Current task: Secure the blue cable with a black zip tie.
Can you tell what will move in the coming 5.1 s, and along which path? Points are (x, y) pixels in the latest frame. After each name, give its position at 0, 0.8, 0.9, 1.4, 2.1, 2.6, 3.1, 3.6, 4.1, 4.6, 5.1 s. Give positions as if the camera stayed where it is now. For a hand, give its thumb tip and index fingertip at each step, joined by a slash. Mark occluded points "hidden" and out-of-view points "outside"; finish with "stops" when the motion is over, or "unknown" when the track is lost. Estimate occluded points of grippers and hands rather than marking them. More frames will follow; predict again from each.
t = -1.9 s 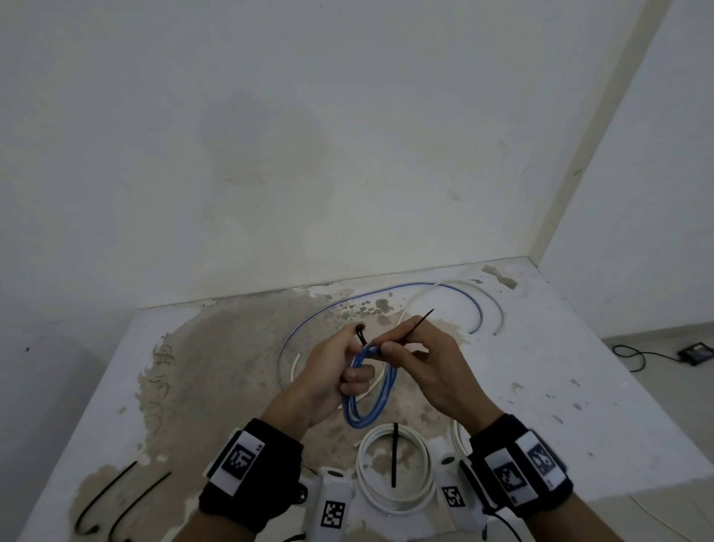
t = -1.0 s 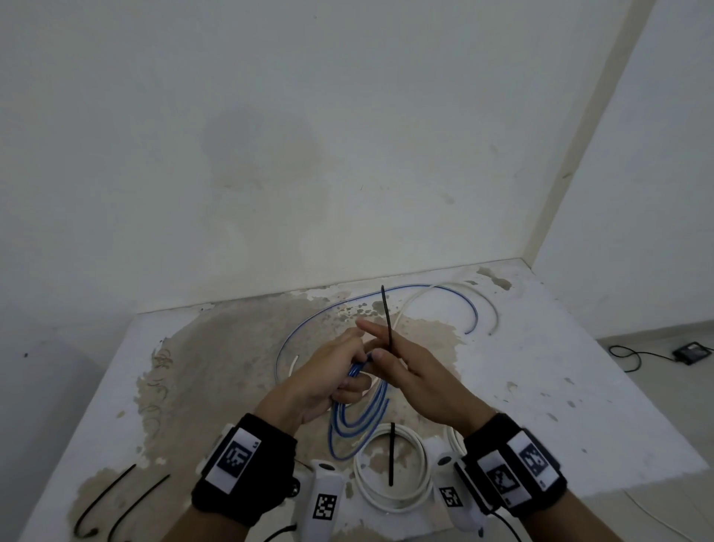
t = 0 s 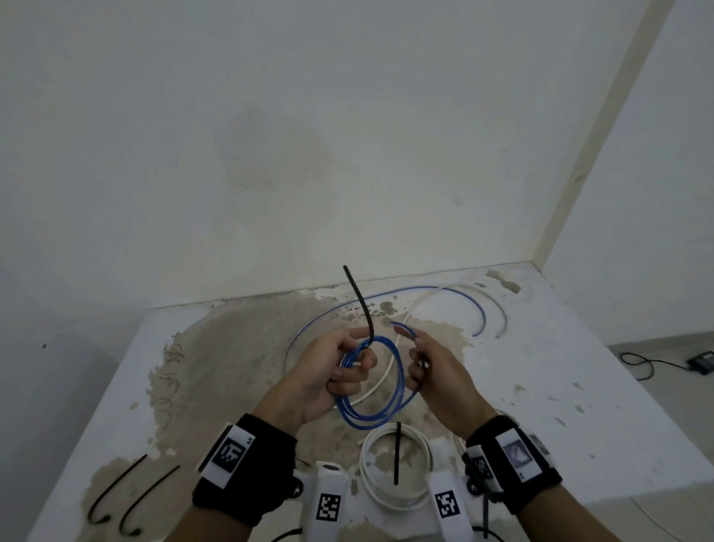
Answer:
coiled blue cable: (374, 381) (382, 380) (383, 382) (390, 395) (406, 384) (401, 387) (404, 388) (429, 380) (445, 370) (440, 350) (434, 351)
black zip tie: (363, 304) (376, 296) (377, 298) (397, 320) (418, 308) (406, 309) (415, 308) (433, 299) (445, 298) (472, 302) (471, 297)
left hand: (356, 345)/(379, 338) (373, 336)/(395, 341) (375, 338)/(400, 340) (377, 349)/(396, 343) (377, 340)/(398, 358) (372, 333)/(399, 332) (377, 334)/(402, 328) (395, 332)/(422, 323) (418, 321)/(434, 324) (409, 314)/(426, 304) (396, 313)/(420, 306)
right hand: (414, 342)/(391, 329) (401, 330)/(380, 315) (403, 330)/(384, 314) (404, 360)/(379, 338) (416, 342)/(404, 322) (409, 345)/(397, 320) (414, 337)/(404, 328) (433, 330)/(426, 319) (450, 336)/(443, 331) (465, 319)/(455, 323) (459, 317)/(449, 313)

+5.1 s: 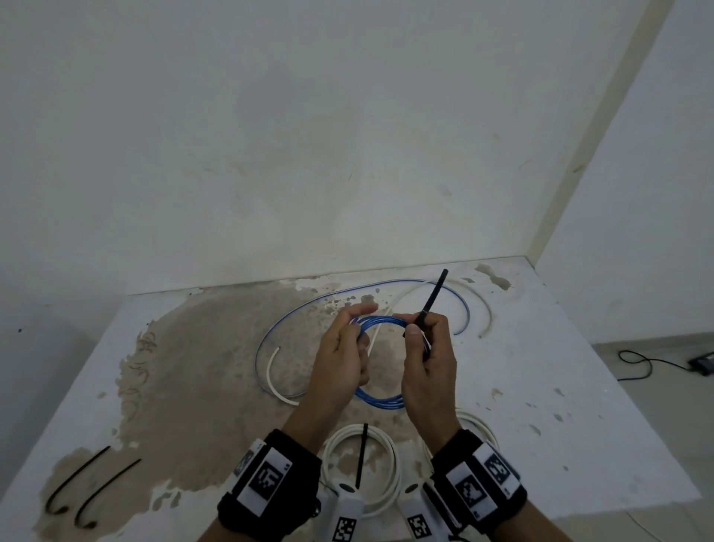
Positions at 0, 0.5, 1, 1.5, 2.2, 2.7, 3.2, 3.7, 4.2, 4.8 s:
coiled blue cable: (386, 362) (388, 369) (387, 378) (372, 403) (370, 419) (362, 425) (343, 424) (331, 410) (333, 412) (327, 413)
black zip tie: (430, 304) (431, 316) (421, 311) (372, 312) (370, 325) (346, 334) (330, 383) (330, 364) (346, 359) (323, 367)
left hand: (350, 319)/(376, 311) (347, 331)/(363, 320) (355, 335)/(374, 318) (354, 340)/(391, 337) (353, 364)/(367, 364) (339, 370)/(362, 371) (326, 370)/(340, 366) (316, 357)/(327, 349) (324, 352)/(330, 344) (313, 349)/(320, 343)
right hand: (416, 326)/(405, 321) (418, 336)/(408, 332) (405, 341)/(395, 334) (376, 351)/(362, 338) (372, 368)/(358, 353) (354, 380)/(342, 365) (358, 366)/(346, 362) (324, 375)/(323, 369) (352, 344)/(349, 321) (339, 363)/(328, 356)

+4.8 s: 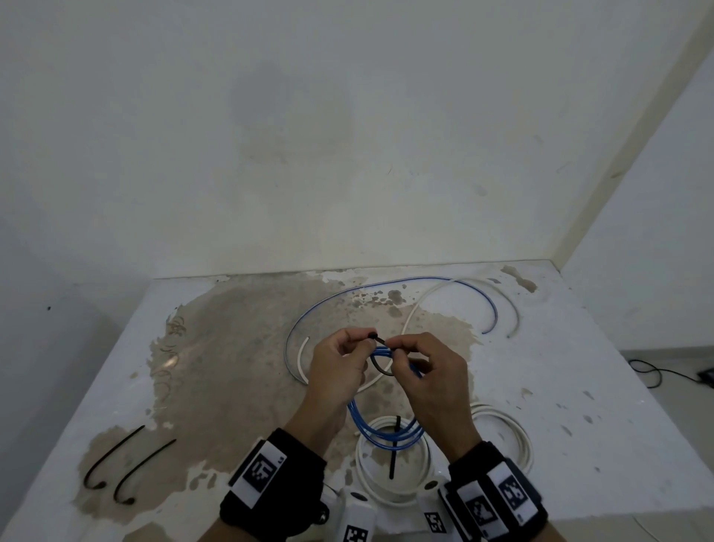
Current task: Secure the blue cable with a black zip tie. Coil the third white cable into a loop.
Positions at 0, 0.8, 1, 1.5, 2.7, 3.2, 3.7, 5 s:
coiled blue cable: (386, 400) (392, 411) (396, 417) (426, 432) (456, 434) (457, 430) (450, 413) (268, 440)
black zip tie: (382, 355) (387, 364) (389, 369) (412, 377) (437, 360) (433, 337) (417, 347) (302, 426)
white cable: (423, 295) (423, 295) (423, 295) (423, 295) (423, 295) (423, 295) (423, 295) (404, 318)
left hand: (370, 338)/(376, 332) (377, 345)/(383, 339) (379, 349)/(386, 345) (410, 362)/(408, 346) (426, 369)/(437, 368) (435, 359)/(437, 373) (415, 352)/(417, 358) (281, 420)/(285, 420)
right hand: (398, 352)/(388, 344) (400, 356)/(393, 348) (400, 361)/(394, 351) (418, 364)/(419, 359) (447, 329)/(433, 341) (435, 339)/(436, 353) (438, 330)/(426, 344) (341, 397)/(341, 387)

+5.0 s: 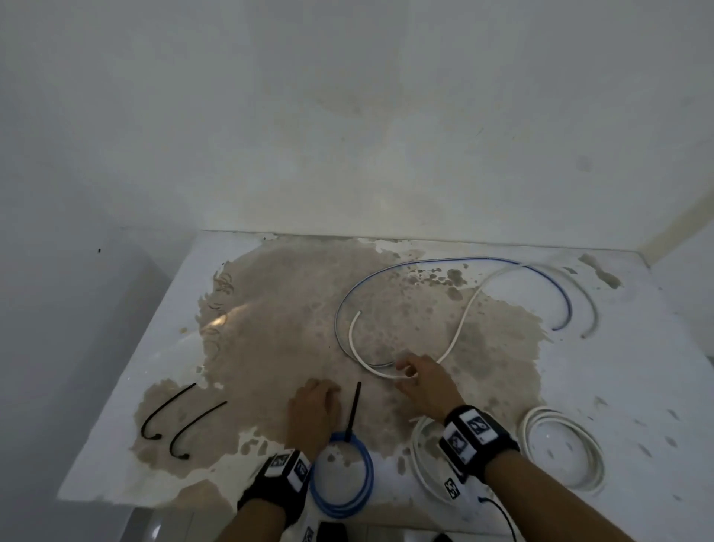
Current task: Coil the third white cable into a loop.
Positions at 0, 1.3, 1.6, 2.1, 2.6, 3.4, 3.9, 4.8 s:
white cable: (469, 304) (449, 218) (444, 238) (522, 275) (437, 213) (503, 331) (527, 321) (447, 302)
left hand: (334, 399)/(337, 398) (381, 178)/(403, 170) (410, 171)/(435, 163) (563, 234)/(599, 272) (424, 134)/(446, 152) (588, 284)/(589, 320) (567, 246)/(563, 288) (415, 286)/(445, 289)
right hand: (400, 384)/(399, 373) (491, 276)/(479, 273) (518, 303)/(503, 284) (610, 237)/(612, 242) (571, 360)/(545, 360) (650, 307)/(613, 293) (662, 294)/(589, 272) (528, 293)/(504, 314)

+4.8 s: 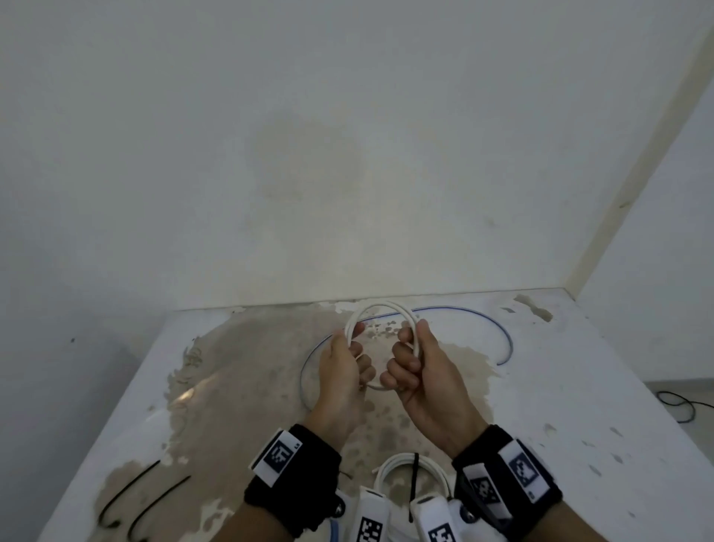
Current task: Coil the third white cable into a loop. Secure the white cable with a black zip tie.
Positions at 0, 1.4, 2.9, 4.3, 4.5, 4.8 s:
white cable: (383, 345) (301, 352) (350, 363) (340, 373) (361, 390) (361, 389)
black zip tie: (153, 504) (153, 504) (326, 407) (359, 353) (368, 362) (380, 369)
left hand: (341, 331)/(366, 331) (266, 357)/(295, 360) (311, 413)/(322, 431) (362, 370)/(376, 379) (368, 380)/(380, 394) (375, 382)/(381, 398)
right hand: (422, 324)/(401, 342) (341, 320)/(328, 352) (361, 378)/(360, 408) (360, 378)/(343, 365) (368, 384)/(348, 365) (378, 371)/(360, 373)

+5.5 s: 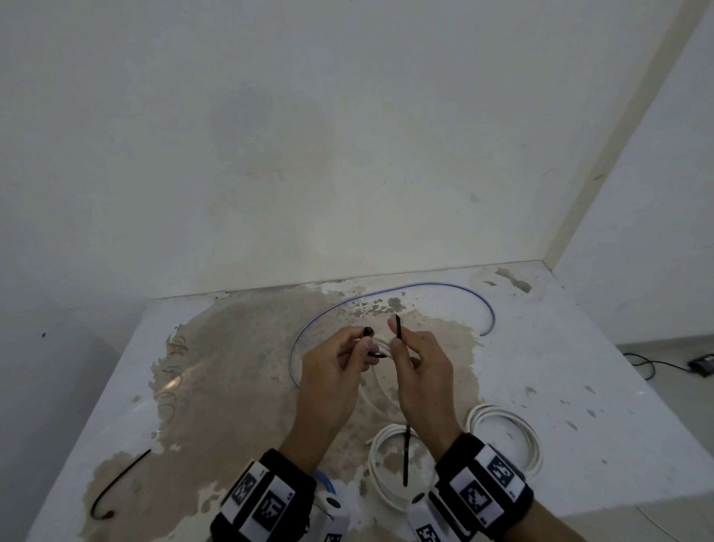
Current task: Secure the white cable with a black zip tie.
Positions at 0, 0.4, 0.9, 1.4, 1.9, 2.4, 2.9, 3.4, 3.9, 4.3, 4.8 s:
white cable: (382, 378) (390, 380) (386, 387) (387, 406) (381, 406) (389, 416) (385, 394) (376, 363) (388, 371) (385, 383) (393, 379)
black zip tie: (387, 343) (393, 338) (390, 346) (391, 366) (383, 375) (389, 375) (391, 343) (381, 315) (388, 350) (378, 361) (393, 337)
left hand: (366, 340)/(375, 333) (380, 339)/(389, 326) (380, 346)/(390, 333) (383, 358)/(391, 358) (384, 360)/(389, 361) (381, 356)/(388, 355) (374, 327)/(373, 301) (353, 322)/(368, 309) (363, 327)/(384, 313) (375, 327)/(390, 331) (388, 339)/(383, 334)
right hand: (398, 338)/(394, 313) (409, 342)/(398, 311) (407, 346)/(395, 317) (407, 363)/(392, 340) (393, 366)/(380, 341) (398, 356)/(379, 356) (402, 345)/(387, 347) (408, 339)/(386, 326) (408, 326)/(391, 312) (398, 333)/(382, 324) (402, 323)/(389, 320)

